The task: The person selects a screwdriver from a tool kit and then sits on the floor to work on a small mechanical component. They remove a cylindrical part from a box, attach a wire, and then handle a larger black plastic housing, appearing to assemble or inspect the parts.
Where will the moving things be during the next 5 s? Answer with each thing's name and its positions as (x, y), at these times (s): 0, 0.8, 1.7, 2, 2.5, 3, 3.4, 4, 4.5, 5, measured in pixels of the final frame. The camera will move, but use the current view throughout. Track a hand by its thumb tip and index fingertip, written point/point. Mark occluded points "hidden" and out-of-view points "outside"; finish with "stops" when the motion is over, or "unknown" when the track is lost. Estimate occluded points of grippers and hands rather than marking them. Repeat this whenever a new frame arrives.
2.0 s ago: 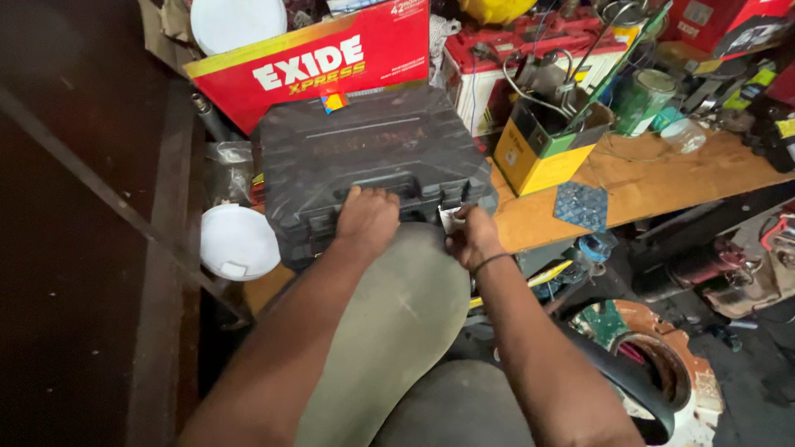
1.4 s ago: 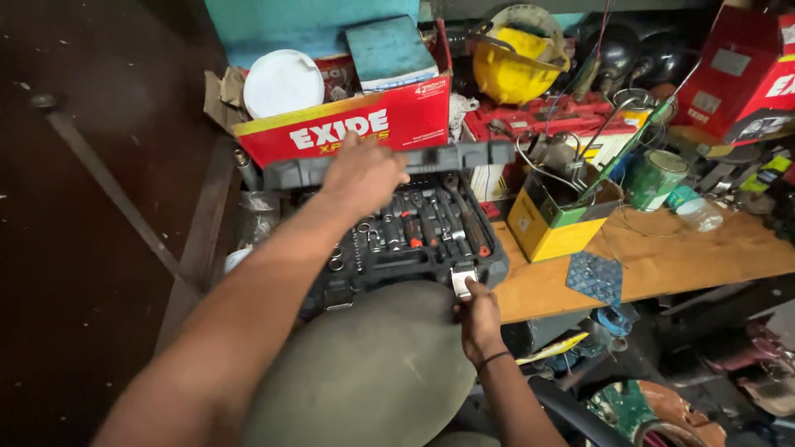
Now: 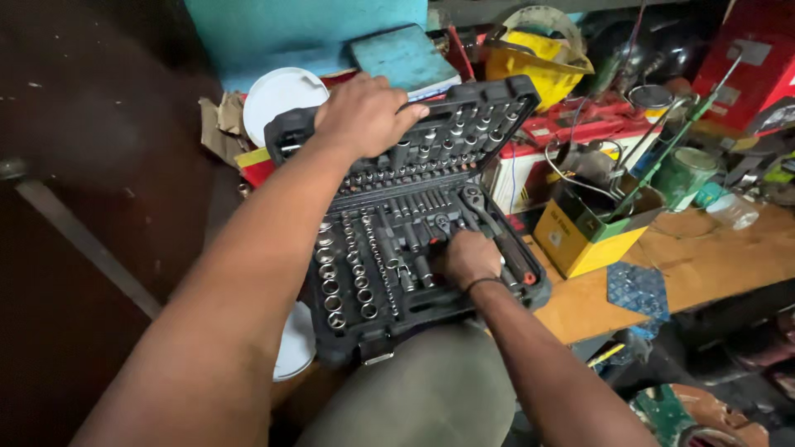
black socket set case: (404, 205) (417, 216) (445, 216) (444, 209) (444, 213) (441, 213) (440, 216) (427, 211) (384, 229) (176, 300)
red and black screwdriver: (437, 245) (495, 198) (523, 171) (513, 171) (522, 179) (510, 176) (502, 177) (494, 171) (508, 278) outside
left hand: (423, 114)/(401, 108) (428, 89)/(401, 98) (454, 91)/(423, 100) (457, 89)/(426, 97) (453, 91)/(422, 101) (454, 91)/(418, 101) (452, 98)/(419, 107) (438, 89)/(410, 98) (391, 114)/(361, 116) (213, 307)/(186, 303)
right hand: (438, 257)/(458, 254) (485, 175)/(480, 194) (494, 166)/(501, 160) (487, 164)/(492, 161) (496, 171)/(505, 167) (484, 167)/(488, 164) (486, 170)/(494, 174) (481, 166)/(485, 172) (485, 259)/(477, 285) (364, 421)/(354, 433)

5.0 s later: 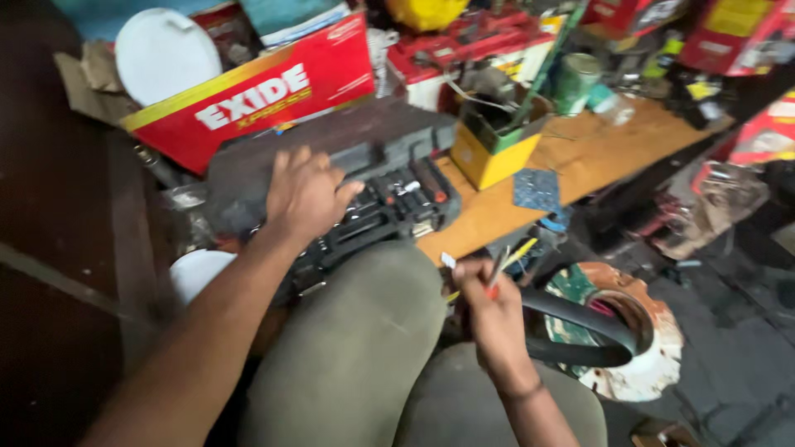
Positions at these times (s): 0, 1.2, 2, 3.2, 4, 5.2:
red and black screwdriver: (492, 286) hidden hidden outside outside hidden
small chrome bit socket: (448, 261) hidden hidden outside outside hidden
left hand: (361, 188)/(339, 184) outside outside outside outside outside

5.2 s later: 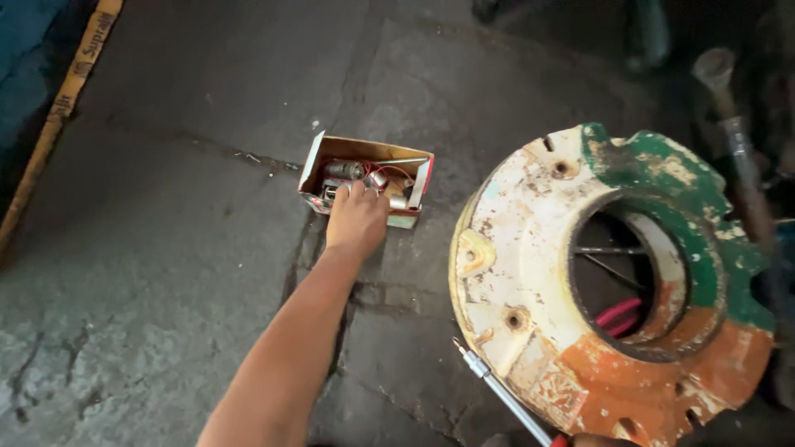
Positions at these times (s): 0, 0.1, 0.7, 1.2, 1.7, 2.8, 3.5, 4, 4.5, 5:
small cardboard parts box: (368, 178) (364, 179) (382, 370) (401, 424) (403, 439) (398, 406) outside outside outside (391, 439)
silver cylindrical motor with red wires: (344, 170) (344, 170) (378, 337) (398, 385) (397, 393) (396, 379) (382, 436) stops
left hand: (376, 212)/(378, 204) (376, 213)/(376, 210) (378, 395)/(394, 376) (408, 433)/(382, 400) (412, 442)/(372, 410) (393, 430)/(373, 400) outside outside outside outside/(388, 438)

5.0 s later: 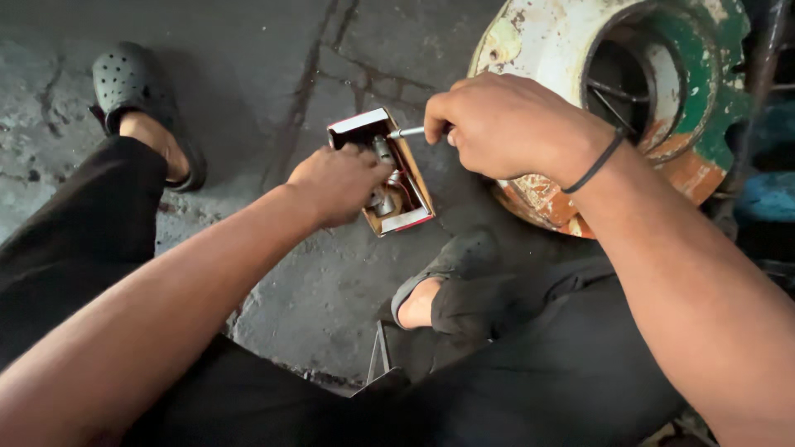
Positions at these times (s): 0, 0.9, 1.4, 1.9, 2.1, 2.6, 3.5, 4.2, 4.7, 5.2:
red and black screwdriver: (429, 129) (439, 144) (433, 147) (362, 95) (309, 135) (282, 128) (284, 116) (283, 135) (336, 137) (343, 120)
small chrome bit socket: (395, 134) (407, 145) (403, 150) (300, 71) (264, 43) (210, 33) (211, 19) (229, 44) (293, 64) (292, 68)
left hand: (362, 197)/(381, 171) (323, 113)/(314, 98) (330, 139)/(329, 142) (347, 49)/(368, 104) (302, 69)/(336, 96) (258, 66)/(295, 89) (258, 52)/(298, 75) (277, 73)/(295, 99) (318, 85)/(343, 114) (317, 75)/(344, 117)
right hand: (456, 141)/(439, 136) (470, 161)/(453, 154) (464, 162)/(449, 158) (383, 116)/(384, 77) (324, 255)/(326, 105) outside (397, 347)/(388, 238) (372, 158)/(360, 45) (391, 177)/(390, 114) (358, 157)/(367, 115)

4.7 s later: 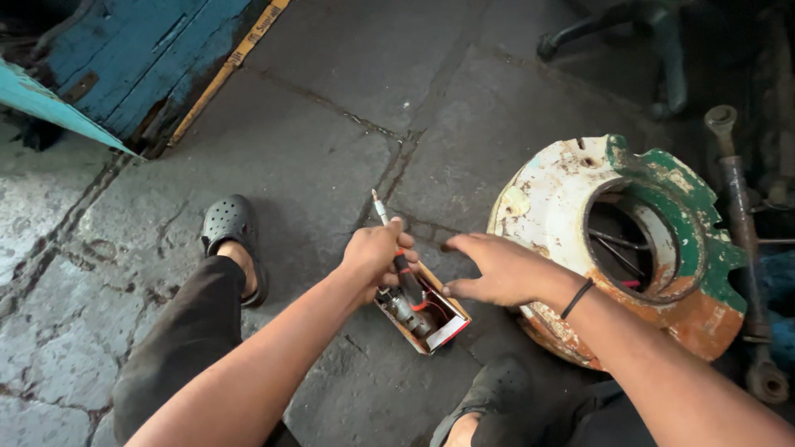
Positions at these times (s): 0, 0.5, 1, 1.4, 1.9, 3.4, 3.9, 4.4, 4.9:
red and black screwdriver: (401, 258) (398, 252) (397, 262) (422, 259) (458, 248) (493, 253) (492, 260) (434, 323) (376, 369)
small chrome bit socket: (379, 205) (373, 210) (368, 219) (387, 229) (415, 229) (449, 258) (454, 261) (405, 317) (355, 345)
silver cylindrical motor with red wires: (402, 308) (402, 308) (402, 308) (402, 308) (402, 308) (403, 289) (410, 291) (308, 314) (267, 257)
left hand: (395, 220)/(409, 242) (400, 214)/(412, 243) (401, 224)/(405, 267) (384, 211)/(390, 230) (407, 213)/(406, 237) (408, 286)/(383, 277) (410, 288)/(402, 286) (289, 304)/(334, 278) (245, 239)/(287, 254)
right hand: (448, 291)/(448, 244) (419, 274)/(426, 244) (416, 261)/(419, 267) (427, 266)/(429, 262) (460, 256)/(460, 254) (495, 266)/(493, 258) (500, 266)/(498, 262) (446, 325)/(444, 327) (379, 375)/(387, 368)

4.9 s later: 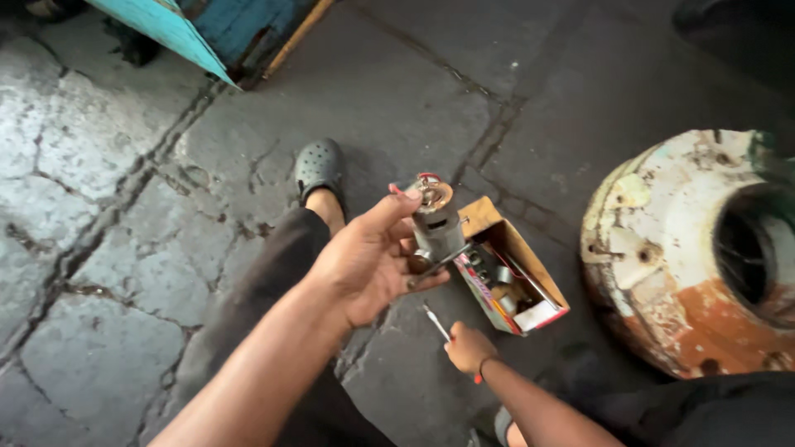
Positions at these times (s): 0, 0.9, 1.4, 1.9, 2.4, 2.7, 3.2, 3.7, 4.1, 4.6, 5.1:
red and black screwdriver: (452, 341) (449, 333) (449, 333) (449, 333) (447, 295) (473, 315) stops
small chrome bit socket: (430, 313) (430, 305) (430, 305) (430, 305) (439, 283) (448, 284) (448, 284) hidden hidden hidden hidden
silver cylindrical motor with red wires: (434, 221) (443, 199) (490, 221) (467, 193) (467, 192) (520, 225) (676, 337) (569, 306) (456, 254) (428, 251) (440, 269)
thin metal pin: (450, 258) (468, 223) hidden hidden hidden (437, 332) stops
small round metal gear: (420, 262) (443, 221) (439, 257) (435, 293) (431, 330) stops
left hand: (413, 197)/(440, 219) (430, 177)/(451, 181) (468, 186)/(484, 199) (450, 176)/(463, 191) (447, 175)/(460, 198) (487, 183)/(500, 213) (593, 247)/(571, 255) (475, 222)/(547, 256) (418, 202)/(466, 234) (410, 195)/(448, 253) (427, 210)/(461, 239)
right hand: (449, 346)/(456, 340) (437, 231)/(479, 192) (508, 241)/(508, 213) (440, 330)/(443, 320) (448, 320)/(441, 311) (529, 279)/(521, 265) (625, 340)/(607, 215) (609, 309)/(589, 275) (500, 263)/(481, 234) (486, 254)/(476, 246) (491, 266)/(481, 284)

